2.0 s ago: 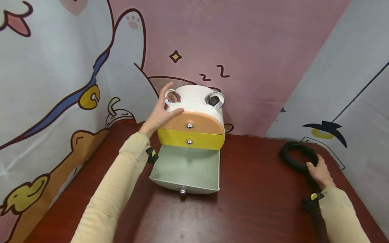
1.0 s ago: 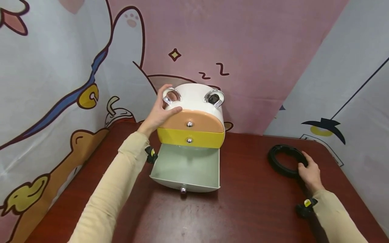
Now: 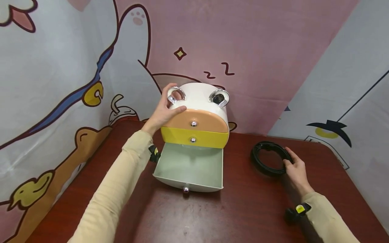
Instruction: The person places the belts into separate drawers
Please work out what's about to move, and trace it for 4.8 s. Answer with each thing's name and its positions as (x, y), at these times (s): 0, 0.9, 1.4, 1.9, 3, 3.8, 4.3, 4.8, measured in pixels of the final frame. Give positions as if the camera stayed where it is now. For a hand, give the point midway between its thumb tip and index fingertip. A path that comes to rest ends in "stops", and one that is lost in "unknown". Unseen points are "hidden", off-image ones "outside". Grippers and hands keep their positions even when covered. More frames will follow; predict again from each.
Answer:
coiled black belt: (271, 158) (252, 161) (245, 164) (235, 168) (205, 165) (193, 163) stops
right hand: (292, 152) (270, 152) (264, 153) (252, 156) (219, 154) (200, 168) (198, 189) (196, 190)

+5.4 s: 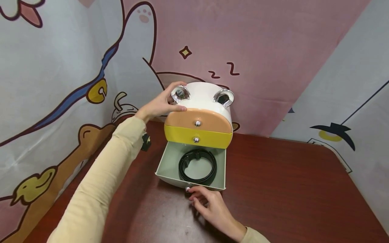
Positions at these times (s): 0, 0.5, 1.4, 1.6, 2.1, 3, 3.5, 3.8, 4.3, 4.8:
pale green drawer: (192, 168) (192, 168) (194, 164) (194, 164) (196, 162) (196, 156) (196, 152) (196, 151) (196, 150) hidden
right hand: (195, 196) (194, 196) (192, 184) (193, 183) (194, 179) (195, 168) (195, 161) (196, 158) (195, 154) unknown

